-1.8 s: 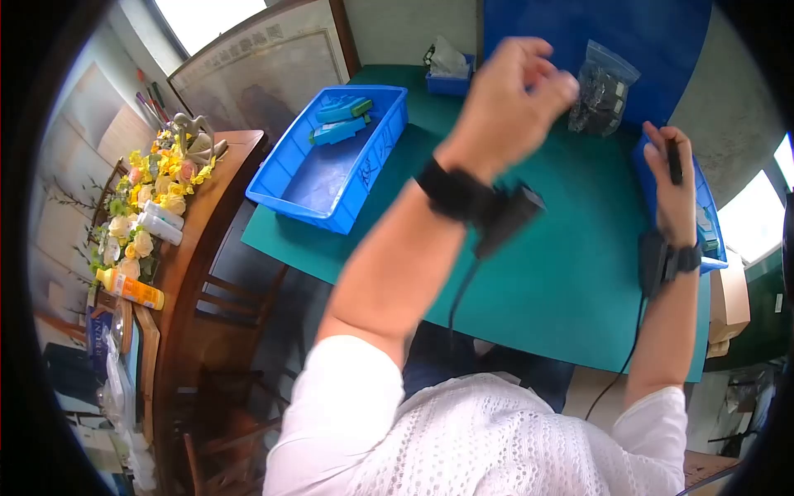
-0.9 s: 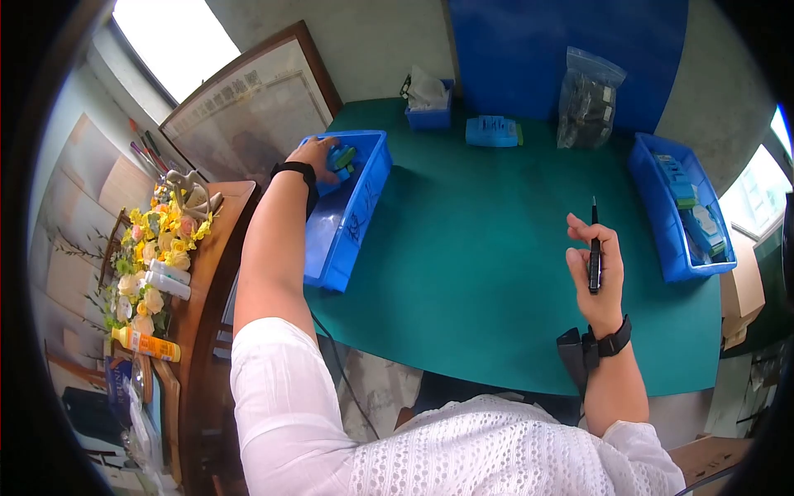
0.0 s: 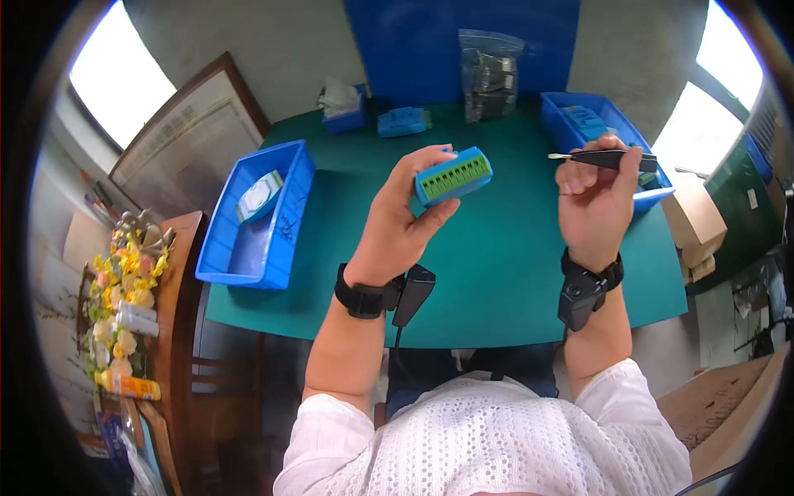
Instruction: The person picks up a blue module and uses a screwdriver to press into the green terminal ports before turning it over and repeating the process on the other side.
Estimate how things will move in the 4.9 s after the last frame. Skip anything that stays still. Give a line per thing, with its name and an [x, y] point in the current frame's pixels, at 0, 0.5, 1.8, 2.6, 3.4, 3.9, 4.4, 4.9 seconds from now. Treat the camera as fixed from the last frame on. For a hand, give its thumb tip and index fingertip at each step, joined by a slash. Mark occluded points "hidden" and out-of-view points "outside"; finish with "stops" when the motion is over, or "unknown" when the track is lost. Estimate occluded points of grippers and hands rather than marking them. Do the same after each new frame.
black screwdriver: [608, 159] [571, 186] [578, 199] [577, 199] [574, 200] [571, 202] stops
blue module with green terminals: [453, 176] [460, 196] [477, 203] stops
left hand: [459, 204]/[449, 158] [454, 217]/[457, 184] [465, 221]/[469, 192] [464, 221]/[468, 194] [462, 222]/[467, 194] [462, 223]/[467, 195] [462, 223]/[466, 195] [455, 227]/[470, 195]
right hand: [639, 153]/[600, 143] [576, 178]/[554, 171] [563, 196]/[546, 185] [567, 196]/[546, 187] [563, 197]/[544, 188] [555, 198]/[538, 195] [554, 203]/[538, 197] [554, 205]/[538, 197]

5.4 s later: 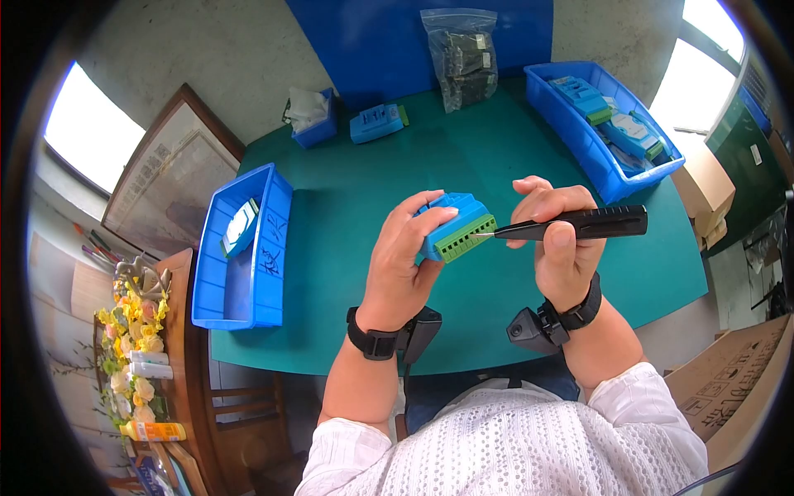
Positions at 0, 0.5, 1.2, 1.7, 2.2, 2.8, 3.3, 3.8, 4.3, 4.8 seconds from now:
black screwdriver: [573, 226] [572, 229] [564, 233] [562, 237] [558, 240] [580, 202] [548, 208] [545, 211] [558, 201] [545, 201]
blue module with green terminals: [457, 228] [459, 228] hidden hidden [462, 227] [434, 212] [409, 206] [415, 204] [409, 196] [427, 211]
right hand: [550, 230]/[533, 214] [546, 236]/[534, 216] [535, 238]/[526, 223] [530, 245]/[522, 226] [523, 250]/[517, 229] [587, 195]/[562, 179] [550, 205]/[530, 185] [538, 213]/[524, 187] [561, 197]/[541, 173] [516, 184]/[513, 169]

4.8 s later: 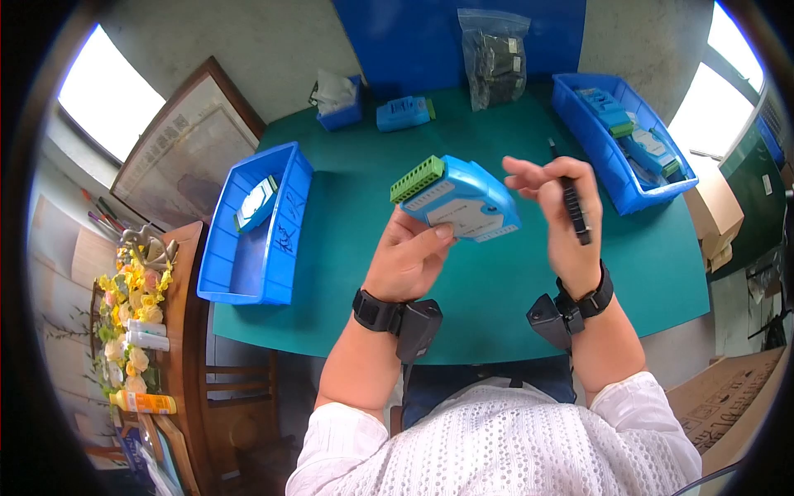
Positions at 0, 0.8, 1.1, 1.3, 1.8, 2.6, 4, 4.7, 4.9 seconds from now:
black screwdriver: [572, 201] [526, 205] [534, 212] [535, 214] [559, 198] [545, 195] [538, 215] [526, 219] [525, 220]
blue module with green terminals: [457, 200] [462, 193] [458, 201] [459, 203] [484, 195] [476, 197] [458, 200] stops
left hand: [446, 226]/[441, 182] [456, 225]/[454, 174] [457, 243]/[464, 182] [467, 244]/[458, 164] [441, 213]/[459, 177] [435, 203]/[448, 184] [402, 191]/[448, 176] [398, 185]/[449, 174] [395, 187]/[441, 172]
right hand: [547, 182]/[543, 167] [478, 239]/[507, 183] [467, 250]/[517, 199] [466, 253]/[517, 203] [536, 179]/[490, 183] [525, 176]/[470, 185] [504, 198]/[487, 209] [493, 208]/[481, 215] [493, 211]/[482, 216]

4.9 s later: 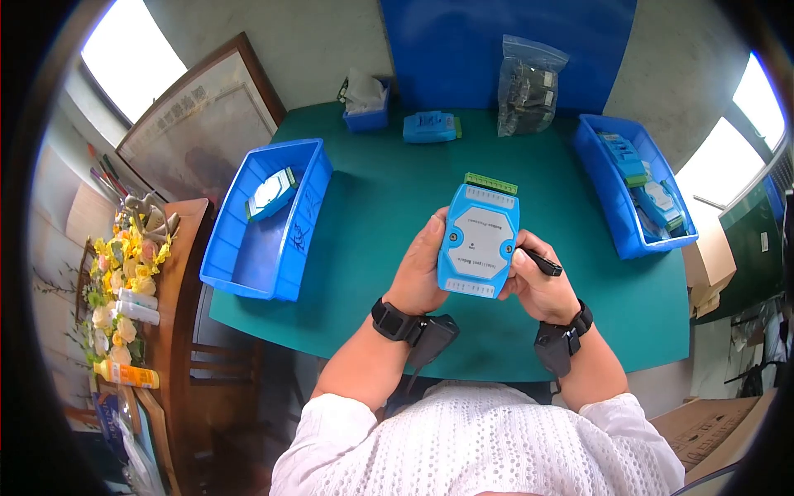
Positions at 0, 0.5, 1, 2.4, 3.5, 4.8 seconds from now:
black screwdriver: [541, 262] [543, 264] [537, 250] [455, 178] [461, 126] [586, 216]
blue module with green terminals: [479, 237] [481, 243] [479, 225] [426, 179] [428, 153] [435, 154]
blue module with green terminals: [270, 195] [270, 195] [270, 195] [270, 195] [270, 195] [286, 184]
right hand: [514, 250]/[501, 250] [515, 258]/[500, 252] [512, 237]/[511, 229] [463, 188]/[443, 178] [451, 144]/[453, 121] [580, 207]/[572, 195]

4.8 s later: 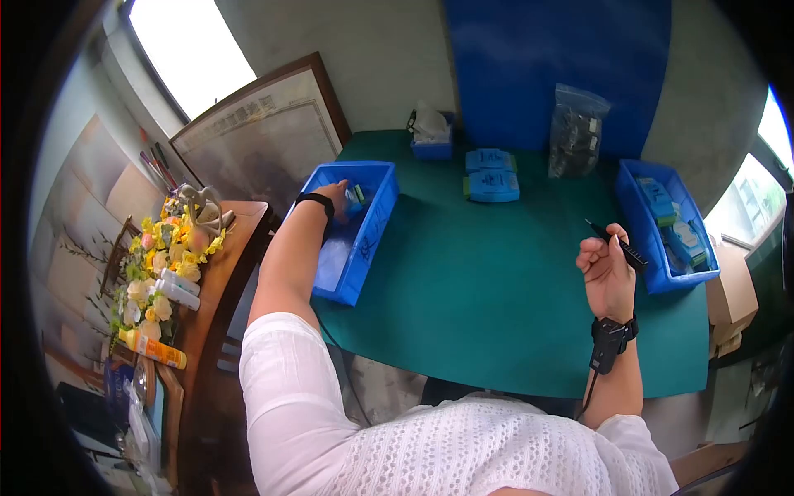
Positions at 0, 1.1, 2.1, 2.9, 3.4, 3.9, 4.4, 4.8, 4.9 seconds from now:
black screwdriver: [619, 246] [594, 276] [586, 290] [586, 279] [593, 278] [580, 287] stops
blue module with green terminals: [352, 200] [555, 287] [549, 292] [538, 254] [549, 277] [535, 296] stops
left hand: [343, 225]/[344, 184] [533, 278]/[553, 221] [537, 300]/[532, 238] [538, 287]/[508, 225] [538, 287]/[515, 230] [542, 301]/[526, 237] [540, 302]/[528, 245] stops
right hand: [615, 238]/[608, 227] [569, 275]/[579, 230] [548, 293]/[576, 254] [554, 282]/[576, 237] [566, 270]/[582, 233] [555, 284]/[561, 242] [542, 289]/[562, 249] stops

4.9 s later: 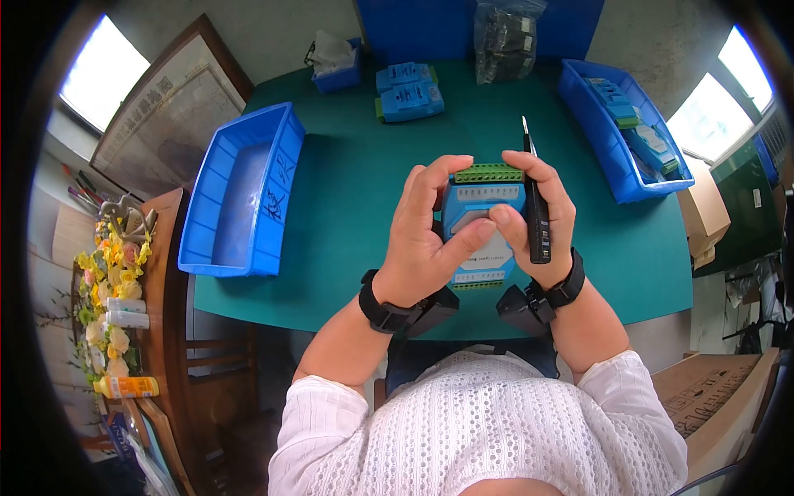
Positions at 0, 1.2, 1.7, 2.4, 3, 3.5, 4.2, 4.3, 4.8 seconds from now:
black screwdriver: [535, 201] [566, 176] [546, 197] [553, 186] [543, 190] [538, 192] [537, 192] [544, 187] [564, 167]
blue module with green terminals: [481, 227] [513, 185] [489, 212] [475, 198] [469, 203] [467, 211] [468, 212] [473, 210] [481, 150]
left hand: [487, 228]/[459, 162] [496, 265]/[481, 152] [489, 236]/[471, 162] [462, 214]/[468, 163] [459, 222]/[473, 175] [460, 239]/[468, 183] [463, 242]/[464, 184] [468, 220]/[460, 163] [444, 176]/[423, 137]
right hand: [488, 208]/[506, 158] [538, 154]/[541, 129] [496, 203]/[526, 145] [501, 210]/[517, 166] [503, 218]/[506, 185] [500, 216]/[506, 188] [501, 213]/[507, 185] [507, 196]/[512, 174] [541, 145]/[525, 140]

